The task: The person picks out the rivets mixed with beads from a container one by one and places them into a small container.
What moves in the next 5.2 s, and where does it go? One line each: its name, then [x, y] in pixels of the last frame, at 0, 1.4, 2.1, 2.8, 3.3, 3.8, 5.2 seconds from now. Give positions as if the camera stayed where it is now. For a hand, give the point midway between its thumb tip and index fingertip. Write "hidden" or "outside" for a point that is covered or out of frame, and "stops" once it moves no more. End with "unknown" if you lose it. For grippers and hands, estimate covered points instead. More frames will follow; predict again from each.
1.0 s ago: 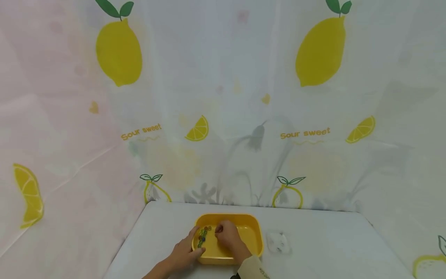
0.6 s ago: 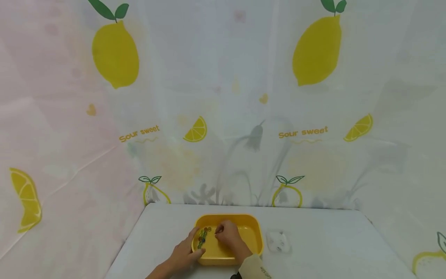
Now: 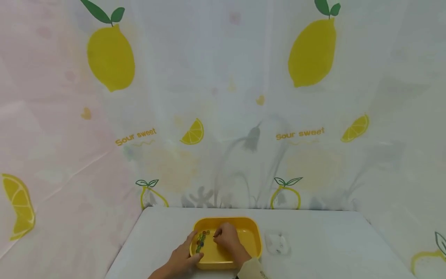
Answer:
small metal rivet: [214, 237] [230, 213] [249, 215] [273, 213] [278, 223] [278, 224] hidden
right hand: [211, 239] [225, 215] [246, 213] [269, 213] [274, 223] [275, 221] [257, 217]

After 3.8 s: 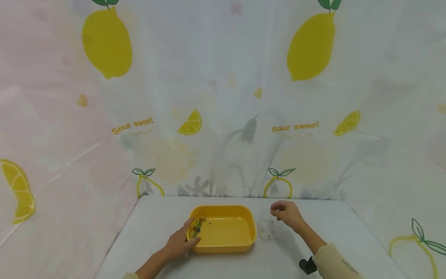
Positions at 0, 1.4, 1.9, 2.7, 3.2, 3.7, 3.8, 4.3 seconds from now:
right hand: [269, 210] [252, 206] [220, 212] [205, 222] [204, 226] stops

